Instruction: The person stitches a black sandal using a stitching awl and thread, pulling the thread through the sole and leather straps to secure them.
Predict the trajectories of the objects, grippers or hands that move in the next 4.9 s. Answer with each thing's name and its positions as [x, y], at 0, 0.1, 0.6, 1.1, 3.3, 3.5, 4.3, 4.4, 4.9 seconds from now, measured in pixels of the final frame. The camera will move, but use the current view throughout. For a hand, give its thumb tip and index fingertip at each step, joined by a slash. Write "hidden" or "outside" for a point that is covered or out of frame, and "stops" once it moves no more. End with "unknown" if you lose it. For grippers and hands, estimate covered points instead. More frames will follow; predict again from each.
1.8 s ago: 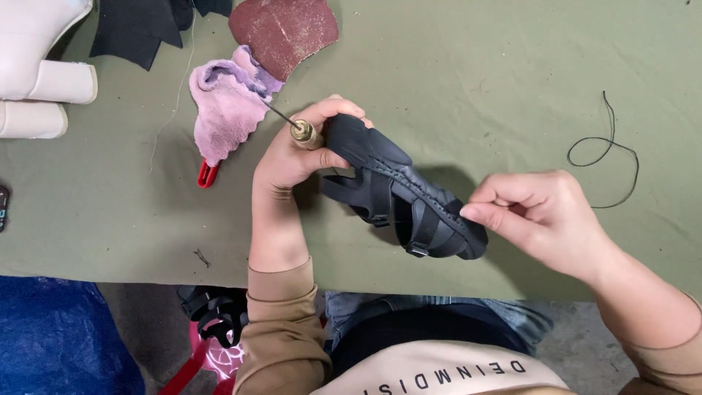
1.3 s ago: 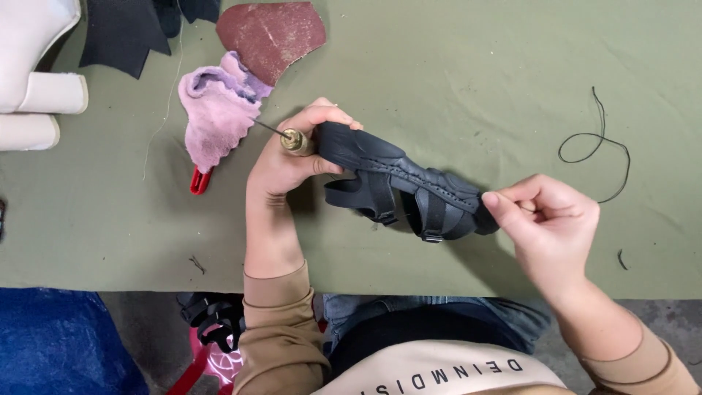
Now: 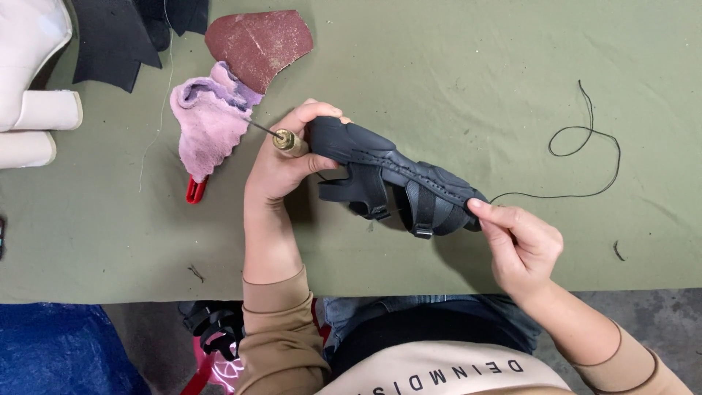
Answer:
black sandal: [395, 179] [397, 177] [400, 165] [407, 169] [432, 147] [439, 154] [414, 172] [411, 170] [407, 173]
wooden-handled stitching awl: [283, 138] [286, 137] [291, 128] [295, 132] hidden outside [398, 197] [389, 193] [398, 180]
left hand: [347, 167]/[340, 113] [345, 163]/[339, 110] [345, 148]/[337, 96] [346, 150]/[342, 101] unknown
right hand: [486, 214]/[471, 207] [489, 213]/[476, 204] [498, 191]/[487, 177] [476, 209]/[486, 181] [500, 116]/[499, 99] [518, 125]/[526, 108] [464, 184]/[489, 140] [468, 184]/[484, 140] [448, 196]/[470, 161]

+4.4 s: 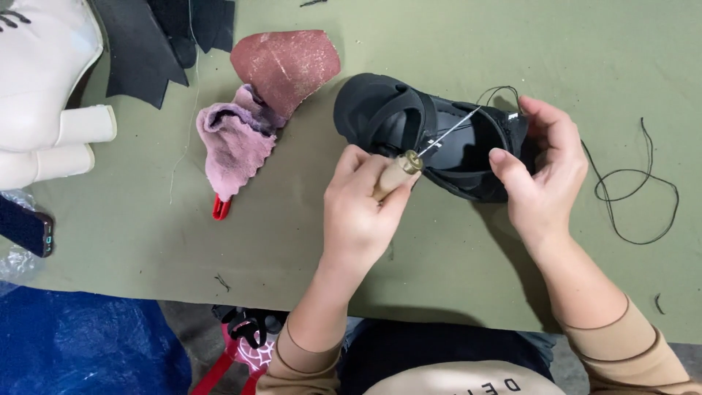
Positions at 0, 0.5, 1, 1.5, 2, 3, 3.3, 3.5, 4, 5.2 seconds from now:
black sandal: [434, 138] [430, 141] [434, 136] [421, 144] stops
wooden-handled stitching awl: [409, 162] [419, 148] [408, 146] [388, 211] [444, 183] [440, 171] [444, 171] [444, 171] [445, 171] [456, 168]
left hand: [409, 177]/[397, 183] [415, 171]/[409, 148] [410, 162]/[380, 175] [383, 270]/[350, 196] [427, 228]/[437, 181] [429, 218]/[433, 171] [430, 220]/[436, 171] [432, 222]/[436, 170] [433, 221]/[439, 173] [447, 223]/[455, 174]
right hand: [498, 156]/[522, 106] [474, 168]/[503, 130] [475, 165]/[501, 127] [476, 169]/[507, 123] [484, 169]/[515, 117] [492, 165]/[527, 118] [493, 165]/[530, 116] [493, 164]/[530, 115] [491, 163]/[526, 116] [483, 162]/[533, 112]

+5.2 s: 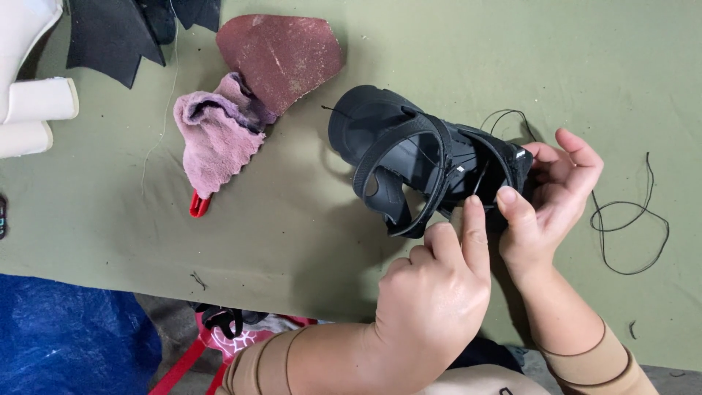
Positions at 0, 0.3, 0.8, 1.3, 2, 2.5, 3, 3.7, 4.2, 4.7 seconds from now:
black sandal: [430, 160] [431, 157] [409, 195] [412, 199] [412, 193] [410, 196] stops
wooden-handled stitching awl: [475, 195] [474, 194] [422, 256] [415, 254] [406, 257] [406, 257] [402, 259] [405, 257] stops
left hand: [459, 252]/[473, 201] [455, 246]/[467, 200] [398, 282]/[418, 242] [400, 277]/[413, 234] [414, 271]/[386, 244] [411, 269]/[389, 250] [408, 271]/[385, 254] [409, 268]/[390, 258] [414, 264]/[394, 261] [408, 266]/[392, 259]
right hand: [502, 189]/[559, 139] [503, 192]/[553, 141] [454, 277]/[486, 231] [462, 280]/[481, 236] [462, 264]/[480, 228] [464, 266]/[479, 232] stops

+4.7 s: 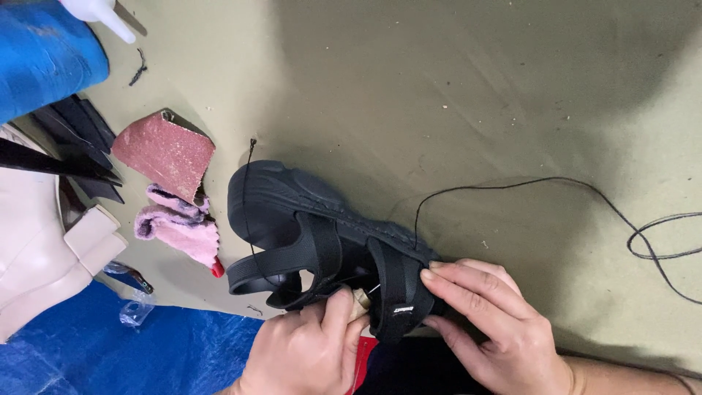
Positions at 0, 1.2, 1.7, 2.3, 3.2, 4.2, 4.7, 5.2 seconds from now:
black sandal: [331, 250] [334, 244] [323, 267] [328, 244] [334, 243] [334, 230] [331, 225] [329, 229]
wooden-handled stitching awl: [361, 301] [355, 292] [335, 308] [336, 293] [353, 282] [351, 274] [351, 269] [346, 274]
left hand: [360, 318]/[343, 310] [356, 315]/[340, 301] [336, 313]/[332, 285] [335, 318]/[327, 285] [330, 288]/[335, 323] [329, 289]/[321, 322] [324, 284]/[320, 272] [318, 293]/[317, 315]
right hand: [424, 317]/[429, 278] [431, 309]/[427, 277] [421, 320]/[411, 309] [412, 319]/[413, 296] [440, 260]/[429, 265] [437, 252]/[430, 257] [439, 252]/[431, 256] [433, 252]/[425, 255]

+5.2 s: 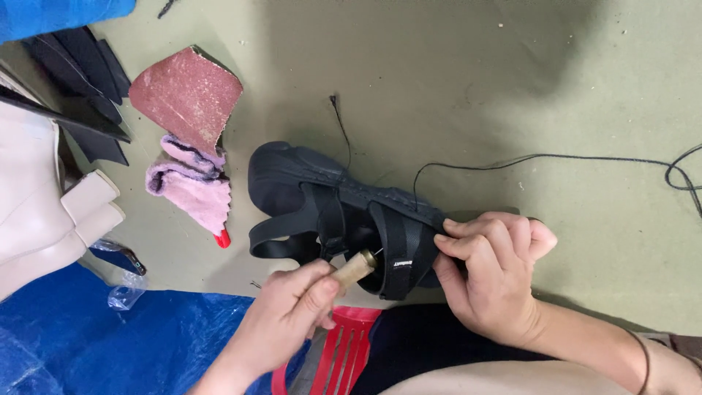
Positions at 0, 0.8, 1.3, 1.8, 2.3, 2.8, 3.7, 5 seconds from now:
left hand: [335, 280]/[331, 304] [342, 290]/[337, 276] [345, 289]/[338, 278] [353, 283]/[342, 275] [362, 288]/[338, 276] [354, 286]/[336, 280] [364, 294]/[340, 293] [375, 286]/[351, 281]
right hand: [450, 241]/[443, 243] [438, 244]/[438, 245] [442, 241]/[441, 247] [438, 237]/[440, 242] [445, 237]/[427, 237] [438, 238]/[422, 237] [443, 226]/[425, 228] [446, 230]/[427, 230]

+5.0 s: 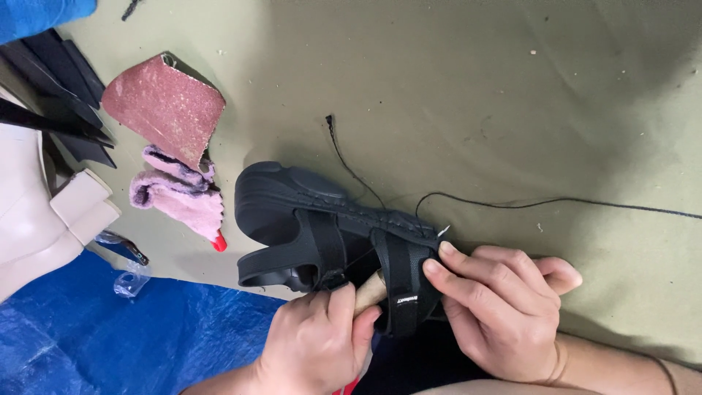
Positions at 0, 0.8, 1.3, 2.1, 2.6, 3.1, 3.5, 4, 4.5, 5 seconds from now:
black sandal: [340, 241] [353, 254] [326, 256] [384, 209] [388, 206] [395, 193] [395, 197] [397, 199] [397, 178] [402, 161]
wooden-handled stitching awl: [374, 286] [356, 297] [372, 278] [407, 236] [410, 239] [414, 228] [411, 234] [412, 239] [440, 221] [469, 215]
left hand: [373, 312]/[348, 303] [358, 307]/[344, 289] [353, 264]/[354, 260] [391, 238]/[384, 244] [391, 240]/[383, 247] [410, 232]/[396, 223] [410, 238]/[400, 227] [410, 243]/[401, 233] [449, 258]/[418, 232] [444, 248]/[468, 261]
right hand: [453, 265]/[432, 265] [426, 333]/[463, 286] [451, 394]/outside [503, 344]/[591, 386] [509, 343]/[598, 380] [495, 337]/[600, 360] [498, 333]/[602, 354] [500, 334]/[609, 354] unknown

